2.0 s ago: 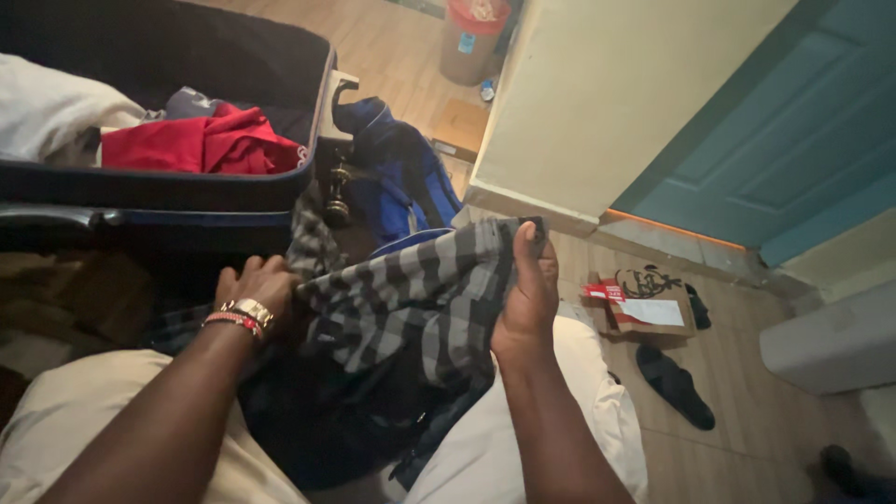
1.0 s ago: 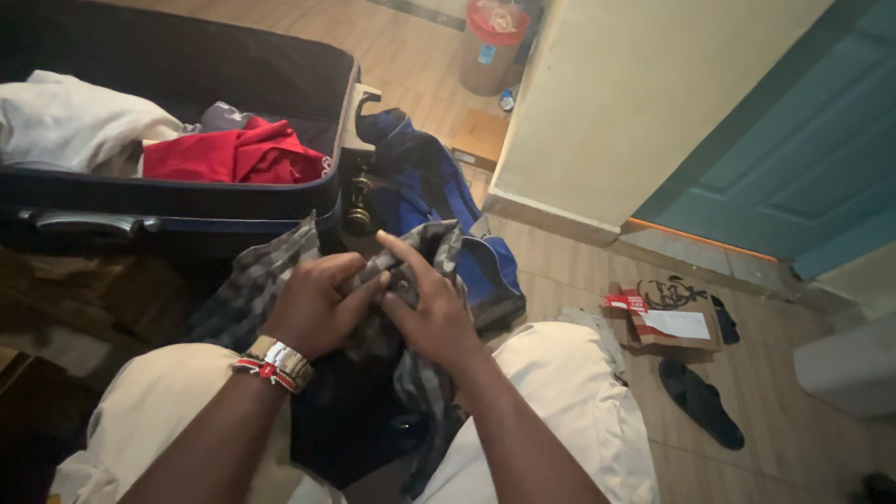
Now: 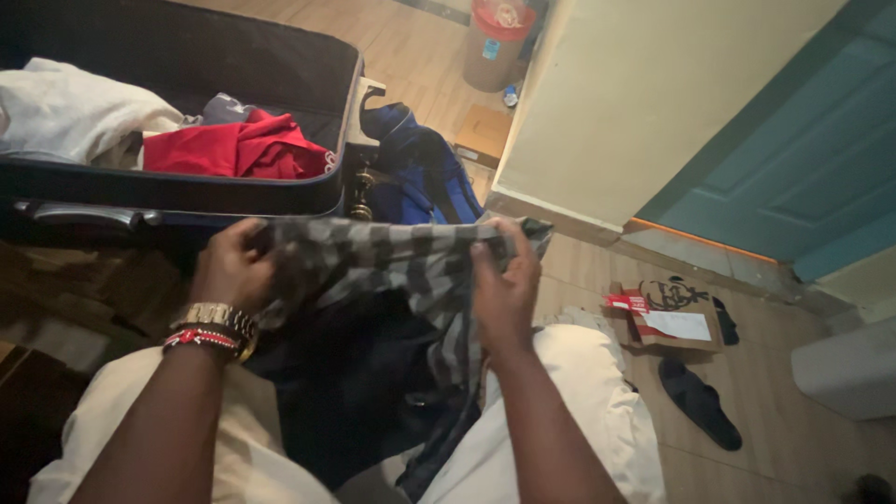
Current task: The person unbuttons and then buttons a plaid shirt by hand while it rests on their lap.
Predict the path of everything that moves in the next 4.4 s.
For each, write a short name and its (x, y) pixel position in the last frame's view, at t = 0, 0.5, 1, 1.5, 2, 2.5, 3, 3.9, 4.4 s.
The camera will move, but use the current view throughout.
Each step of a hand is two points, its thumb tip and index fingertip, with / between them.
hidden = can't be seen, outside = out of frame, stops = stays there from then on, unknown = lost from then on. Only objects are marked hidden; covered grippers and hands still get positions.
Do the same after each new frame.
grey and black plaid shirt: (378, 315) (376, 300) (414, 345) (385, 321) (401, 351) (408, 345) (399, 340) (388, 356) (409, 368)
left hand: (290, 245)/(281, 236) (210, 225)/(217, 226) (392, 271)/(400, 261) (263, 243)/(275, 259) (382, 271)/(385, 263) (403, 298)/(417, 251) (381, 270)/(371, 252) (381, 275)/(387, 280) (376, 282)/(386, 286)
right hand: (476, 247)/(485, 225) (510, 225)/(524, 226) (395, 273)/(411, 268) (391, 281)/(403, 251) (385, 293)/(394, 272) (422, 285)/(417, 282) (415, 282)/(413, 280) (397, 305)/(390, 288) (386, 303)/(394, 287)

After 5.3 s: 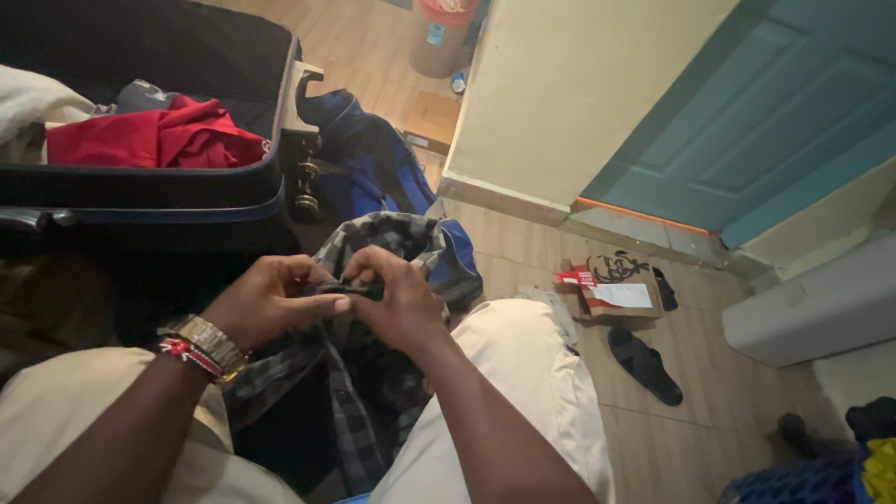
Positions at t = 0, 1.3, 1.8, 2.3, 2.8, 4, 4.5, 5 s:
grey and black plaid shirt: (357, 350) (357, 323) (369, 303) (380, 301) (386, 296) (362, 304) (358, 310) (385, 297)
left hand: (338, 304)/(331, 301) (315, 310)/(302, 309) (294, 269)/(303, 283) (329, 303)/(336, 278) (343, 312)/(337, 285) (337, 286)/(346, 290) (336, 293)/(339, 304) (331, 290)/(318, 281)
right hand: (339, 299)/(351, 274) (344, 282)/(354, 275) (318, 309)/(326, 286) (342, 290)/(344, 281) (348, 281)/(357, 279) (353, 260)/(352, 253) (332, 279)/(348, 263) (339, 279)/(354, 284)

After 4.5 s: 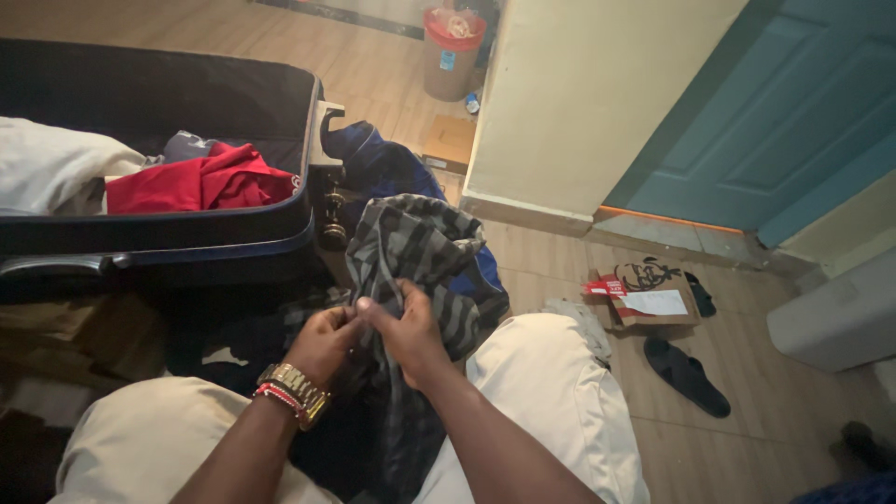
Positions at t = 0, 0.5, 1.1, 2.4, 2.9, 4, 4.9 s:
grey and black plaid shirt: (389, 329) (415, 315) (383, 337) (381, 342) (384, 349) (378, 349) (399, 340)
left hand: (368, 313)/(372, 324) (363, 311)/(350, 303) (368, 305)/(382, 321) (362, 344)/(339, 329) (376, 334)/(374, 333) (370, 328)/(352, 313) (358, 318)/(347, 313)
right hand: (363, 301)/(378, 284) (370, 300)/(385, 304) (383, 298)/(376, 295) (364, 331)/(372, 320) (380, 322)/(390, 308) (374, 314)/(387, 305) (365, 316)/(372, 307)

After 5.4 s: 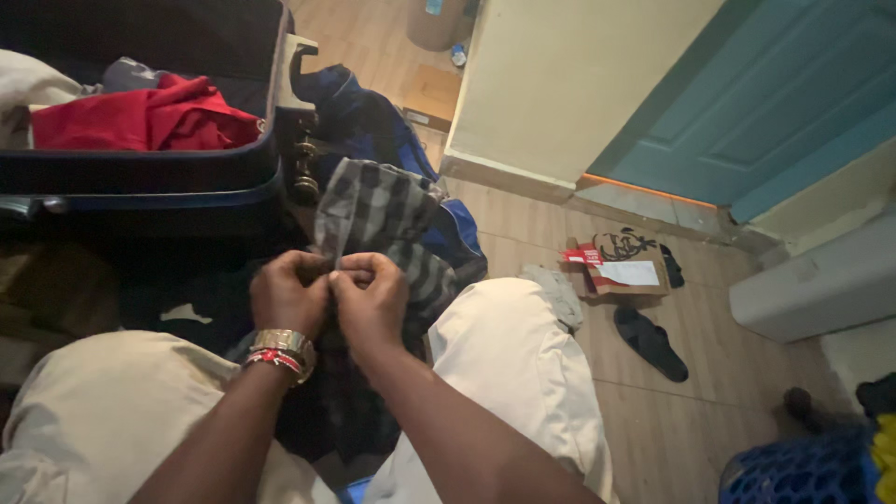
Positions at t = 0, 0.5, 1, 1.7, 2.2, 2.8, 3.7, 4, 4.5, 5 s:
grey and black plaid shirt: (361, 301) (359, 303) (351, 301) (343, 292) (356, 289) (378, 279) (352, 293) (348, 296) (346, 316) (333, 323)
left hand: (330, 273)/(321, 262) (334, 277)/(327, 270) (330, 280)/(324, 273) (308, 266)/(287, 258) (338, 265)/(327, 260) (358, 313)/(342, 270) (297, 268)/(306, 270) (310, 262)/(309, 259) (309, 264)/(305, 278) (283, 247)/(291, 269)
right hand: (336, 272)/(342, 264) (339, 270)/(346, 263) (338, 274)/(343, 266) (308, 302)/(338, 274) (323, 301)/(353, 296) (356, 247)/(380, 237) (335, 287)/(354, 283) (358, 275)/(368, 283) (319, 295)/(321, 259) (302, 318)/(306, 295)

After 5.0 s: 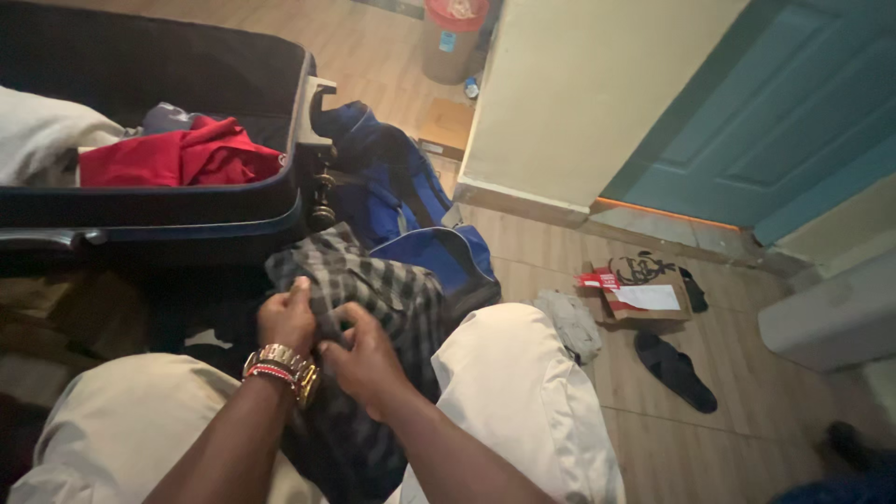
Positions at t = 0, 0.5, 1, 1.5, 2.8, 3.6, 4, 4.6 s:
grey and black plaid shirt: (350, 350) (346, 351) (353, 363) (352, 364) (348, 365) (353, 364) (366, 370) (359, 369)
left hand: (304, 276)/(311, 297) (326, 289)/(319, 301) (348, 303)/(345, 303) (342, 311)/(352, 325) (319, 302)/(316, 318) (344, 310)/(351, 336) (347, 307)/(349, 333) (333, 295)/(317, 302)
right hand: (320, 345)/(324, 323) (336, 327)/(340, 314) (355, 307)/(367, 306) (355, 299)/(360, 302) (332, 318)/(345, 304) (356, 309)/(360, 307) (354, 306)/(358, 303) (341, 314)/(348, 282)

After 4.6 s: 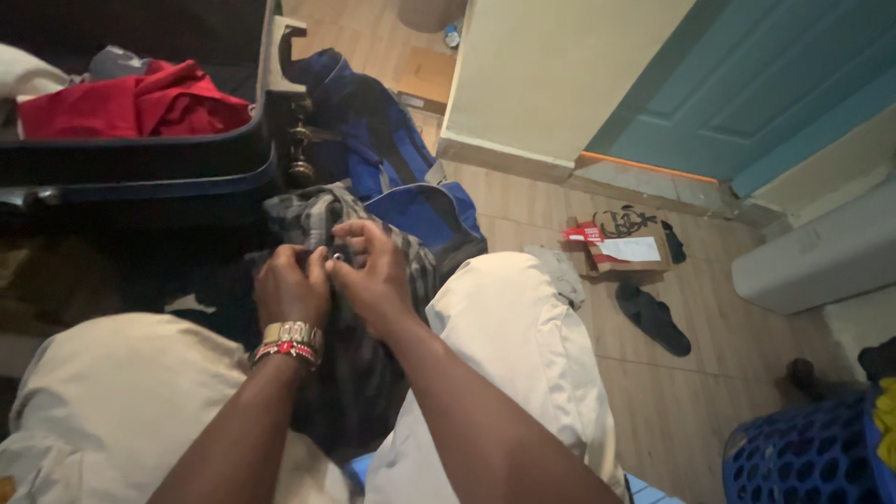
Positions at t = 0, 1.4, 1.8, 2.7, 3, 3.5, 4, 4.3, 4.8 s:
grey and black plaid shirt: (350, 322) (360, 329) (359, 326) (345, 341) (314, 330) (354, 322) (342, 314) (347, 298) (341, 287)
left hand: (319, 249)/(303, 256) (351, 279)/(343, 281) (347, 273)/(340, 280) (318, 267)/(312, 274) (277, 258)/(276, 260) (317, 245)/(314, 244) (349, 304)/(311, 237) (318, 272)/(301, 257) (288, 179)/(286, 162)
right hand: (329, 266)/(335, 233) (361, 272)/(366, 265) (361, 273)/(364, 266) (336, 283)/(344, 257) (299, 295)/(321, 289) (335, 296)/(347, 279) (350, 233)/(347, 239) (339, 219)/(335, 226) (309, 237)/(349, 186)

